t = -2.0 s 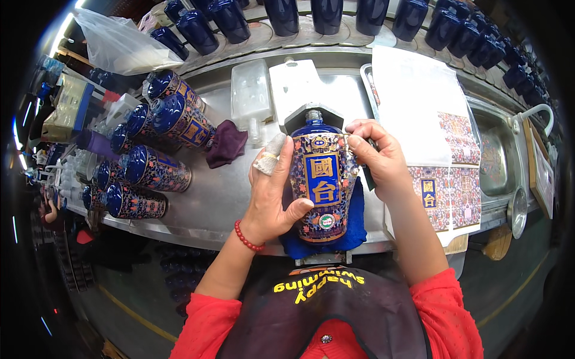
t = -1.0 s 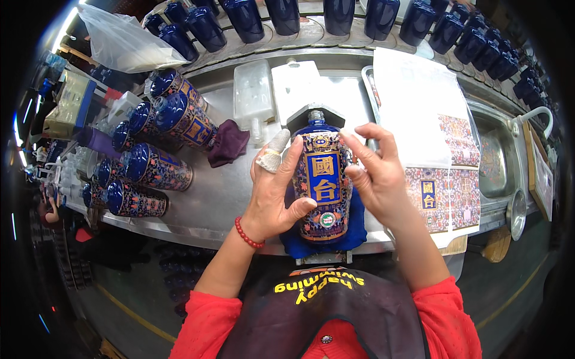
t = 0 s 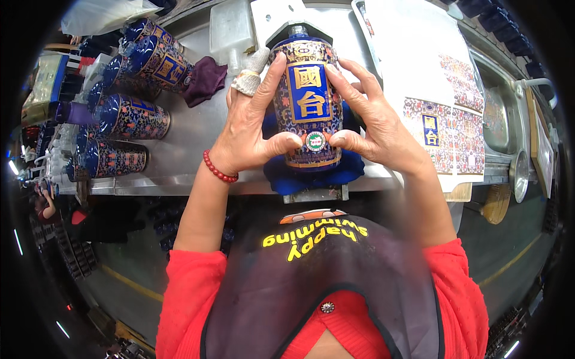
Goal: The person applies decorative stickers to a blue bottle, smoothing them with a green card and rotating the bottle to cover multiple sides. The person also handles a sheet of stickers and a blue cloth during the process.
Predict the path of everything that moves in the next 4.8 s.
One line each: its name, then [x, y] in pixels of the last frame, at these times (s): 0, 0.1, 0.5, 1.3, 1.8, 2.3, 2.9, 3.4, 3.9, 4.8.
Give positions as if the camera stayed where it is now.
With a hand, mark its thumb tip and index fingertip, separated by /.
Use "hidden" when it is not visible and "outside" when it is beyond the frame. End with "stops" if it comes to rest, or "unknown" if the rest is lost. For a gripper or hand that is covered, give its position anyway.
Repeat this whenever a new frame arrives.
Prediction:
green scraper card: [362, 115] [362, 115] [362, 115] [362, 115] [362, 115] [362, 115] [362, 115] [362, 115] [362, 115] [300, 39]
left hand: [304, 149]/[283, 59] [303, 149]/[284, 59] [306, 154]/[283, 62] [307, 165]/[282, 69] [306, 166]/[284, 68] [305, 146]/[274, 58] [304, 143]/[277, 62] [309, 162]/[289, 68] [301, 163]/[271, 73] [313, 164]/[274, 74]
right hand: [327, 148]/[326, 73] [326, 151]/[327, 72] [331, 162]/[330, 77] [336, 165]/[332, 109] [336, 155]/[333, 93] [329, 143]/[333, 70] [333, 129]/[336, 58] [328, 162]/[330, 73] [331, 161]/[333, 71] [290, 32]/[292, 22]

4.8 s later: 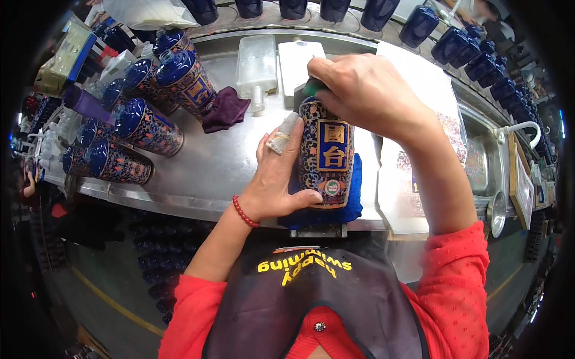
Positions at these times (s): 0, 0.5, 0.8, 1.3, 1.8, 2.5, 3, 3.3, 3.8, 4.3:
green scraper card: [316, 88] [347, 175] [369, 117] [376, 149] hidden hidden hidden hidden [360, 174] [360, 174]
left hand: [321, 204]/[299, 121] [315, 205]/[291, 121] [309, 200]/[285, 119] [330, 167]/[339, 123] [319, 203]/[310, 158] [332, 159]/[306, 103] [324, 191]/[303, 124] [317, 201]/[304, 130] [314, 204]/[303, 131] [313, 204]/[297, 135]
right hand: [325, 89]/[329, 80] [353, 183]/[349, 171] [354, 138]/[355, 125] [375, 146]/[377, 138] [361, 163]/[358, 130] [342, 158]/[353, 113] [338, 175]/[347, 120] [340, 182]/[346, 128] [338, 198]/[347, 127] [338, 212]/[354, 122]

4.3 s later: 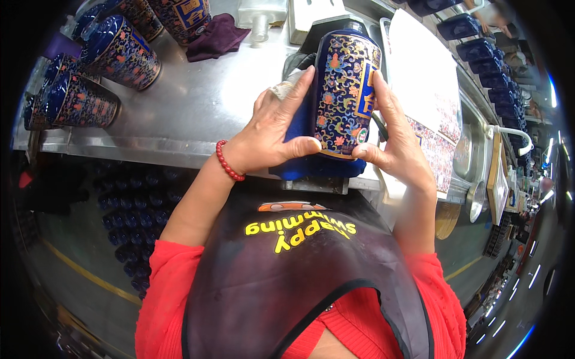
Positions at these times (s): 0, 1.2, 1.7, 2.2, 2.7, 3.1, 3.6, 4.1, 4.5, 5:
blue bottle with floral sticker: [345, 92] [356, 92] [354, 90] [349, 91] [344, 91] [342, 92] [340, 92] stops
green scraper card: [380, 128] [380, 128] [380, 128] [380, 128] [380, 128] [400, 123] [351, 167] [392, 161] hidden hidden
left hand: [318, 153]/[308, 72] [376, 149]/[337, 53] [373, 116]/[333, 32] [356, 155]/[331, 63] [340, 184]/[328, 99] [326, 178]/[327, 126] [326, 156]/[327, 90] [322, 159]/[298, 87] [317, 177]/[303, 119] [317, 157]/[325, 97]
right hand: [347, 166]/[376, 73] [346, 161]/[371, 82] [344, 163]/[370, 82] [344, 162]/[370, 80] [347, 165]/[368, 75] [381, 126]/[389, 99] [360, 178]/[365, 170] [373, 165]/[385, 147] [343, 169]/[345, 139] [379, 149]/[392, 116]

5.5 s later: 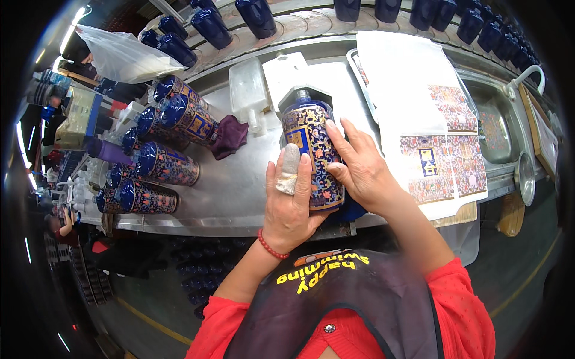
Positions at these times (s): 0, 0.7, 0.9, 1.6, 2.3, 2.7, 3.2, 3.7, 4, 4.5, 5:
green scraper card: hidden hidden hidden hidden hidden hidden [359, 127] [352, 126] [348, 127] [345, 128] [340, 134]
left hand: [328, 207]/[300, 155] [327, 205]/[293, 155] [326, 205]/[298, 162] [322, 209]/[330, 179] [326, 211]/[345, 193] [347, 222]/[337, 179] [295, 120]/[299, 109] [295, 118]/[303, 108] [298, 119]/[307, 108] [292, 131]/[300, 125] [291, 130]/[300, 123]
right hand: [331, 165]/[331, 125] [328, 160]/[329, 116] [338, 178]/[343, 133] [349, 185]/[353, 149] [348, 185]/[350, 151] [362, 159]/[367, 124] [350, 117]/[348, 109] [343, 115]/[338, 108] [338, 119]/[334, 109] [338, 126]/[335, 112] [338, 139]/[330, 120]

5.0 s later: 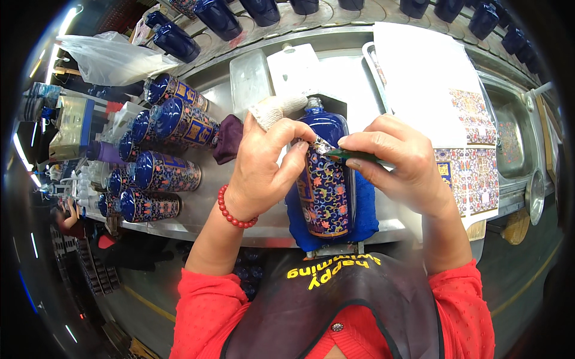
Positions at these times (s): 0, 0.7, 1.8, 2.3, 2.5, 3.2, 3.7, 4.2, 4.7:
green scraper card: [356, 156] [363, 150] [360, 151] [361, 149] [355, 132] [340, 123] [335, 119] [339, 122] [363, 131]
left hand: [300, 147]/[310, 140] [302, 153]/[310, 144] [299, 155]/[309, 147] [295, 154]/[306, 145] [292, 154]/[303, 140] [293, 157]/[303, 139] [293, 157]/[303, 139] [293, 157]/[303, 140] [304, 155]/[312, 144]
right hand: [353, 160]/[346, 141] [358, 146]/[351, 125] [353, 142]/[349, 123] [352, 141]/[351, 120] [345, 137]/[343, 114] [326, 122]/[316, 103] [325, 122]/[315, 103] [327, 126]/[316, 107] [348, 124]/[341, 110]

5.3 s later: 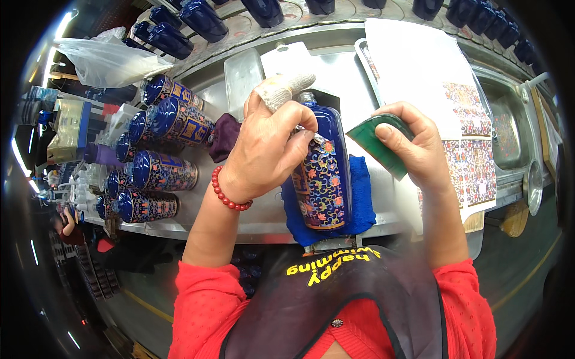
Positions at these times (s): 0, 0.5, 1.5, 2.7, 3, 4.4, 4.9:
green scraper card: [381, 144] [376, 145] [368, 148] [354, 150] stops
left hand: [303, 135]/[309, 127] [306, 118]/[306, 106] [324, 170]/[313, 118] [293, 135]/[315, 121] [294, 143]/[317, 131] [298, 136]/[318, 133] [280, 132]/[305, 126]
right hand: [376, 131]/[371, 121] [367, 153]/[357, 124] [369, 134]/[361, 117] [352, 134]/[347, 128] stops

